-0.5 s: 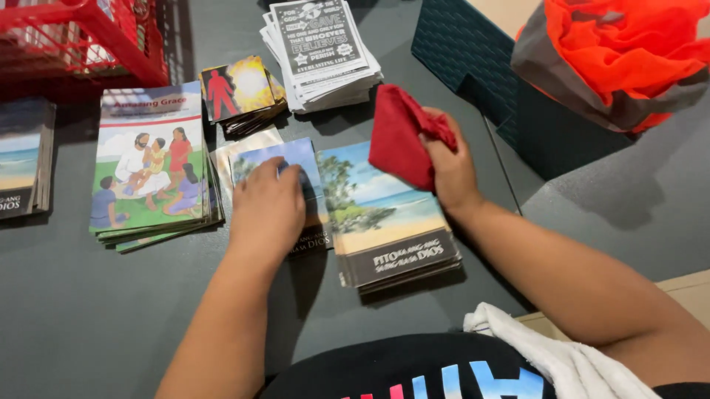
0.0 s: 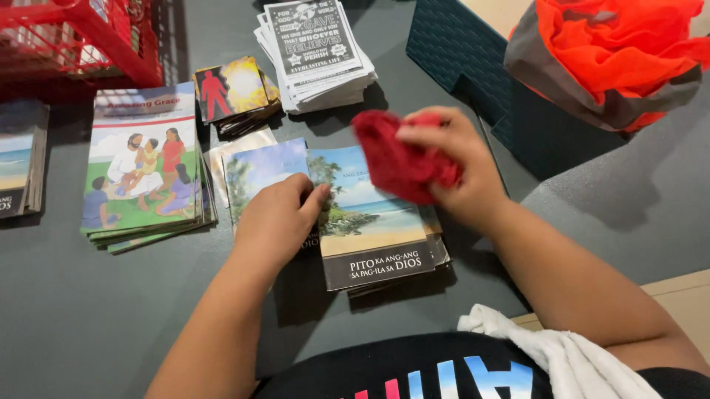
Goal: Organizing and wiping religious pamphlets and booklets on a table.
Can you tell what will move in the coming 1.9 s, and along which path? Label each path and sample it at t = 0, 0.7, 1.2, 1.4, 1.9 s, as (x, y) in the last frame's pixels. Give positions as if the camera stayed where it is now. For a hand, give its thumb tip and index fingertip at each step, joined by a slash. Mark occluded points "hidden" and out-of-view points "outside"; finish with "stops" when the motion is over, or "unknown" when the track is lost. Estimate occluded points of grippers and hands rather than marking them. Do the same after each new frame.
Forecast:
red cloth: (399, 157) (387, 132) (462, 88) (322, 211) (374, 135)
beach-cover booklet: (372, 216) (382, 216) (307, 129) (379, 177) (265, 124)
left hand: (328, 189)/(306, 202) (380, 301)/(381, 203) (273, 176)/(303, 164) (304, 173)/(325, 172) (259, 180)/(259, 145)
right hand: (424, 187)/(402, 148) (402, 147)/(386, 128) (459, 118)/(458, 87) (341, 222)/(315, 201) (391, 172)/(370, 128)

